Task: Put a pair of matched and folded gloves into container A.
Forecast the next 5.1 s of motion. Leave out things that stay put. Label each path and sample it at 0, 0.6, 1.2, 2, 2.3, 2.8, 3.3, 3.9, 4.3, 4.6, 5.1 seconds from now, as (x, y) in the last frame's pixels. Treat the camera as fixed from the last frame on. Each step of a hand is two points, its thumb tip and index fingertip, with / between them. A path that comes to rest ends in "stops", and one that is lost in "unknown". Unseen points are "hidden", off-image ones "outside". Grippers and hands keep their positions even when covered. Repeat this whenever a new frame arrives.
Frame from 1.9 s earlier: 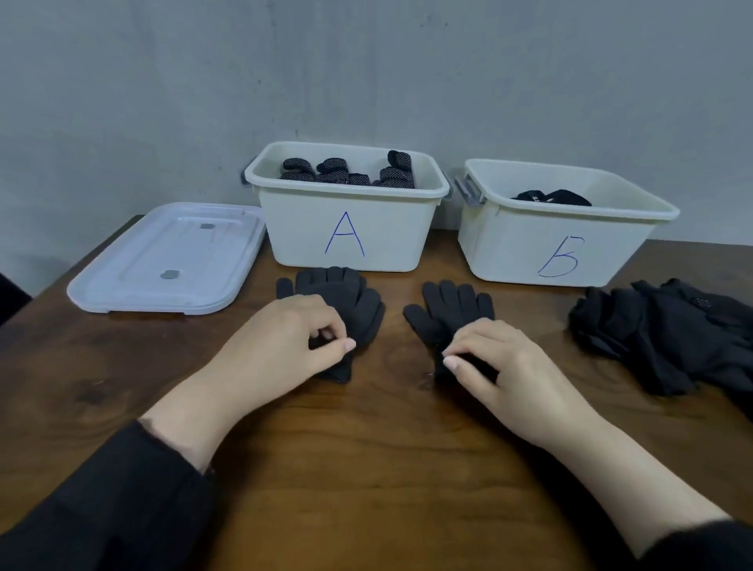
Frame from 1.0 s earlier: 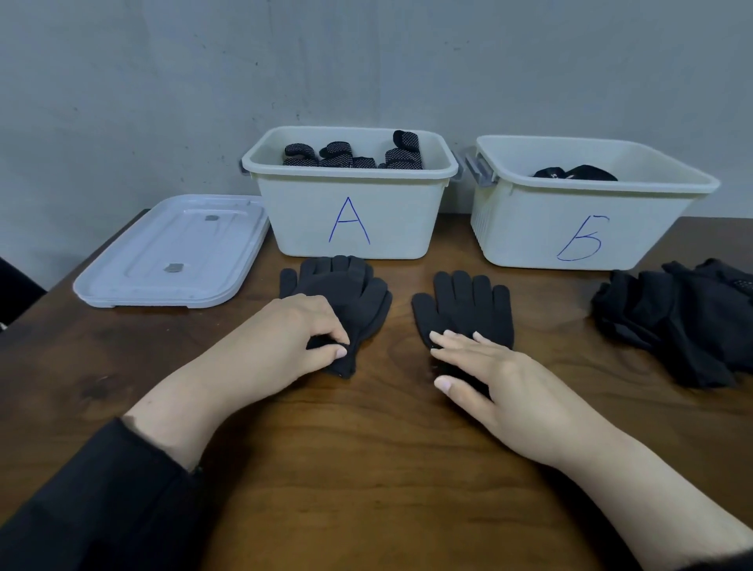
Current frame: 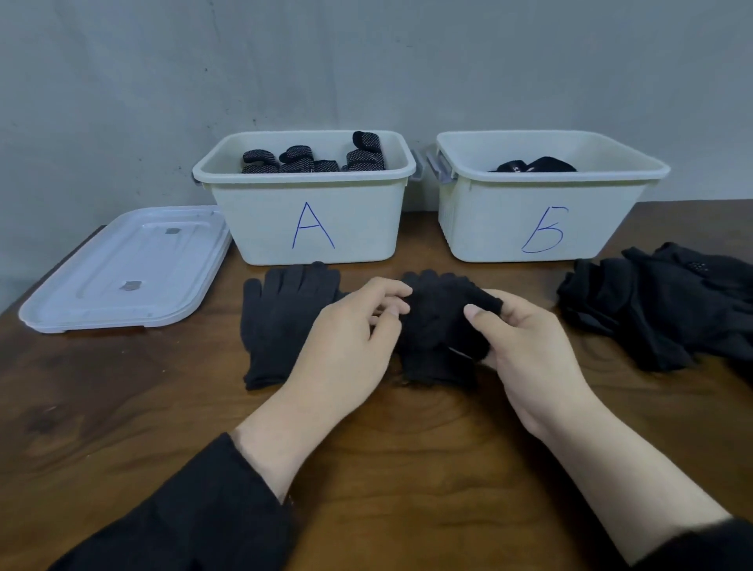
black dotted knit glove: (445, 313) (479, 266) (457, 189) (433, 325) (436, 326) (439, 326) (439, 325) (437, 322) (435, 316) (437, 315) (441, 328)
black dotted knit glove: (435, 365) (435, 365) (435, 365) (435, 365) (435, 365) (453, 370) (451, 348) (445, 329) (441, 332) (448, 331) (451, 329)
left hand: (394, 304)/(413, 290) (381, 336)/(407, 329) (358, 312)/(382, 300) (378, 325)/(393, 293) (374, 322)/(391, 295) (432, 366)/(437, 349) (427, 361)/(428, 363) (420, 339)/(421, 306) (404, 347)/(431, 323) (420, 345)/(435, 310) (426, 341)/(433, 309)
right hand: (471, 309)/(451, 296) (515, 211)/(499, 209) (473, 157)/(464, 160) (472, 321)/(462, 300) (476, 309)/(459, 307) (458, 394)/(444, 363) (463, 364)/(461, 363) (459, 342)/(458, 304) (456, 360)/(441, 330) (455, 351)/(443, 323) (464, 339)/(453, 334)

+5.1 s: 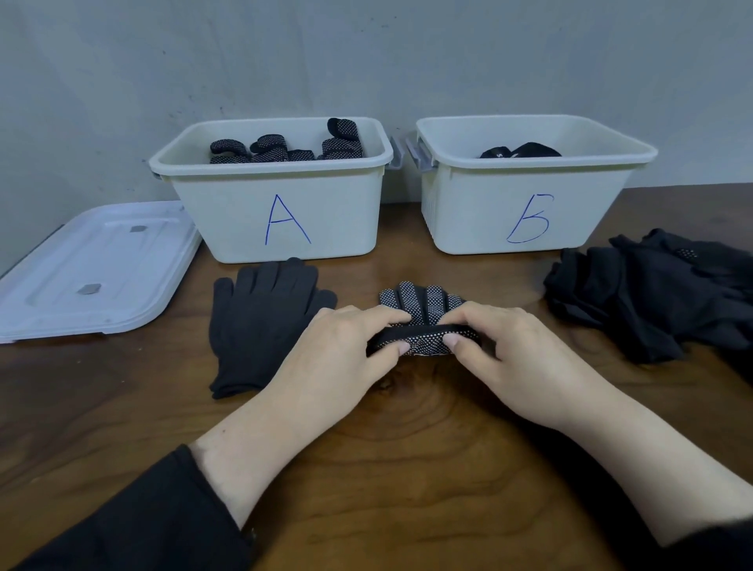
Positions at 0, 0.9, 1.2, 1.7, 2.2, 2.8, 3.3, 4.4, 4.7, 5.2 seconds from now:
black dotted knit glove: (421, 326) (425, 319) (426, 321) (431, 318) (429, 325) (439, 328) (427, 315) (296, 154) (299, 148) (299, 148)
black dotted knit glove: (421, 333) (424, 325) (428, 326) (430, 320) (429, 328) (444, 333) (440, 321) (312, 161) hidden hidden
left hand: (406, 340)/(414, 306) (421, 344)/(422, 304) (415, 336)/(414, 287) (405, 324)/(409, 289) (405, 317)/(406, 276) (410, 328)/(412, 290) (352, 272)/(361, 250) (220, 213)/(211, 169) (220, 215)/(213, 170) (404, 264)/(417, 230)
right hand: (446, 336)/(435, 332) (440, 329)/(427, 318) (438, 347)/(424, 303) (451, 330)/(436, 307) (455, 311)/(434, 308) (422, 326)/(415, 315) (423, 315)/(419, 311) (308, 150)/(325, 143) (316, 92)/(325, 110) (473, 288)/(462, 292)

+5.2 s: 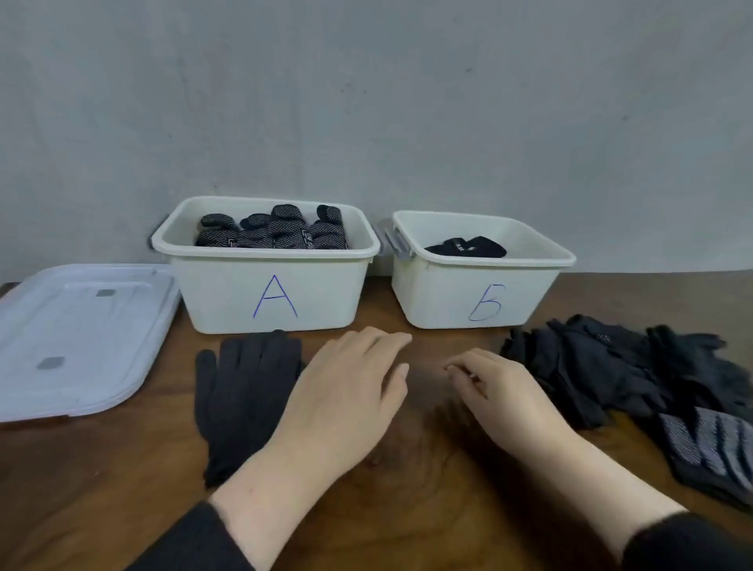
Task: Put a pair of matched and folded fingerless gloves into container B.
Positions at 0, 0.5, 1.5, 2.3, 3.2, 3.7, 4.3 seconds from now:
black fingerless glove: hidden (612, 363) (600, 343) (468, 394) (412, 391) (433, 392) (458, 376)
black fingerless glove: hidden (592, 392) (592, 392) (592, 392) (592, 392) (592, 392) (551, 362)
left hand: (405, 353)/(412, 321) (478, 394)/(489, 375) (485, 386)/(487, 366) (421, 356)/(427, 362) (392, 415)/(396, 380) (422, 425)/(411, 384) (456, 419)/(445, 385)
right hand: (451, 368)/(441, 370) (527, 397)/(511, 389) (587, 318)/(591, 310) (483, 343)/(464, 322) (426, 425)/(411, 421) (488, 385)/(481, 379) (528, 358)/(528, 370)

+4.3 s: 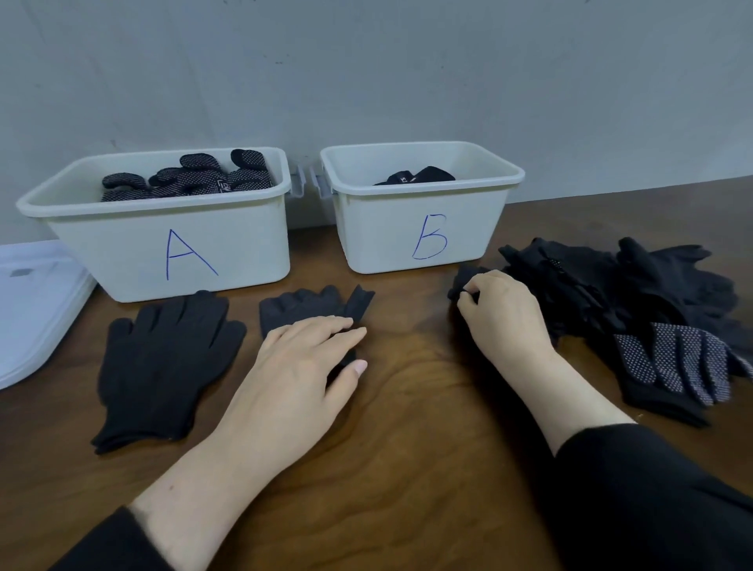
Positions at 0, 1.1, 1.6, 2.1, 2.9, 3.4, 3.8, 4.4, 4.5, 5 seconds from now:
black fingerless glove: (315, 313) (315, 313) (315, 313) (315, 313) (315, 313) (315, 313) (315, 313) (315, 313) (315, 313) (308, 343)
black fingerless glove: (473, 288) (375, 314) (336, 334) (292, 339) (220, 241) (176, 302) (192, 197) (254, 321) (253, 322) (272, 313)
left hand: (362, 360)/(364, 327) (340, 329)/(351, 324) (331, 325)/(322, 289) (320, 323)/(307, 272) (250, 290)/(238, 251) (246, 284)/(260, 275) (206, 286)/(202, 250) (319, 338)/(316, 317) (333, 362)/(323, 315) (262, 294)/(282, 295)
right hand: (471, 291)/(473, 303) (433, 264)/(402, 262) (402, 319)/(405, 301) (388, 325)/(371, 279) (304, 205)/(300, 209) (274, 270)/(272, 253) (296, 187)/(296, 180) (351, 328)/(354, 318) (365, 314)/(362, 312) (362, 304)/(359, 305)

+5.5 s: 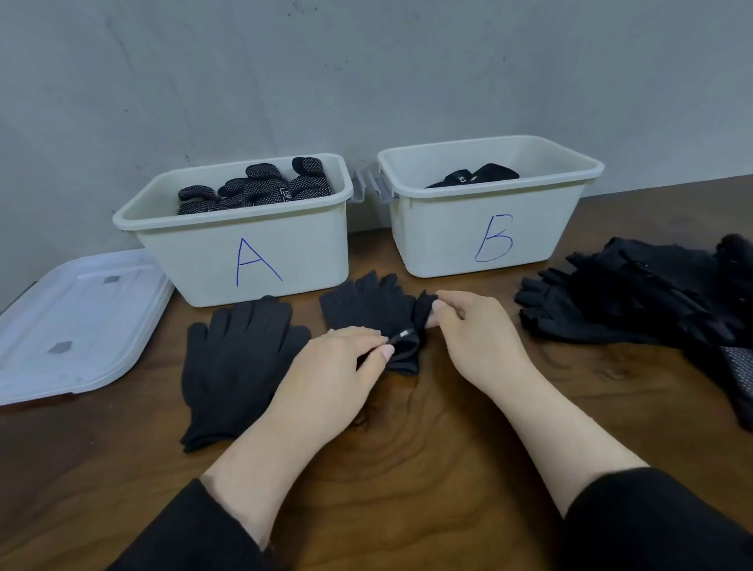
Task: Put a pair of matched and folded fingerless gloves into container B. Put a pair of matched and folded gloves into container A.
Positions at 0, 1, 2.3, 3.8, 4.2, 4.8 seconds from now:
black fingerless glove: (412, 333) (404, 325) (485, 109) (457, 173) stops
black fingerless glove: (374, 314) (381, 322) (491, 92) (454, 168) stops
black dotted knit glove: hidden hidden hidden (691, 285) (691, 285) (660, 278)
left hand: (387, 340)/(390, 325) (363, 313)/(325, 277) (378, 263)/(376, 240) (518, 325)/(522, 302) (527, 335)/(529, 308) (526, 328)/(526, 299)
right hand: (440, 299)/(432, 300) (409, 314)/(418, 257) (516, 77)/(515, 68) (572, 333)/(560, 319) (591, 328)/(585, 308) (659, 265)/(674, 271)

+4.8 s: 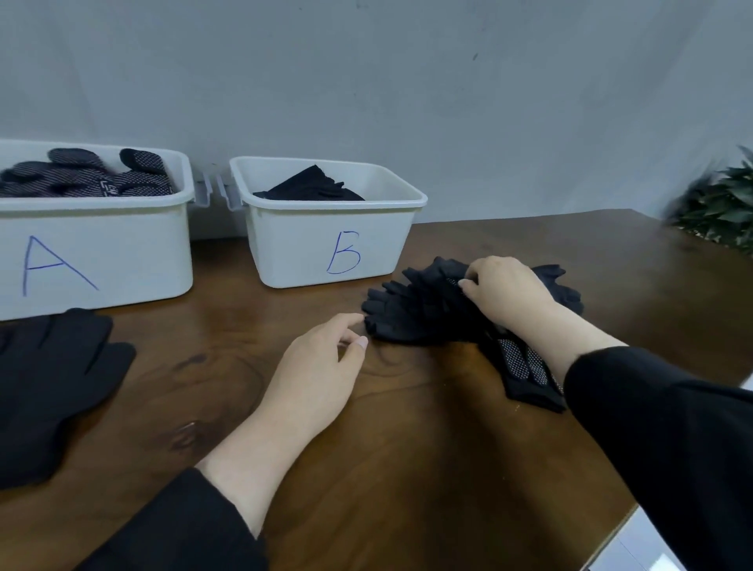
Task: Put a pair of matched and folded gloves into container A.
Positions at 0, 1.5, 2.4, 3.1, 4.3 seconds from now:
black dotted knit glove: (461, 288) (269, 377) (222, 364) (183, 377) (188, 377)
black dotted knit glove: (45, 383) (45, 383) (45, 383) (53, 372) (65, 341)
left hand: (360, 332)/(363, 306) (169, 352)/(193, 334) (187, 348)/(213, 350) (14, 453)/(16, 444) outside
right hand: (461, 278)/(471, 283) (338, 361)/(313, 361) (267, 307)/(282, 308) (177, 465)/(184, 423) (184, 410)/(174, 381)

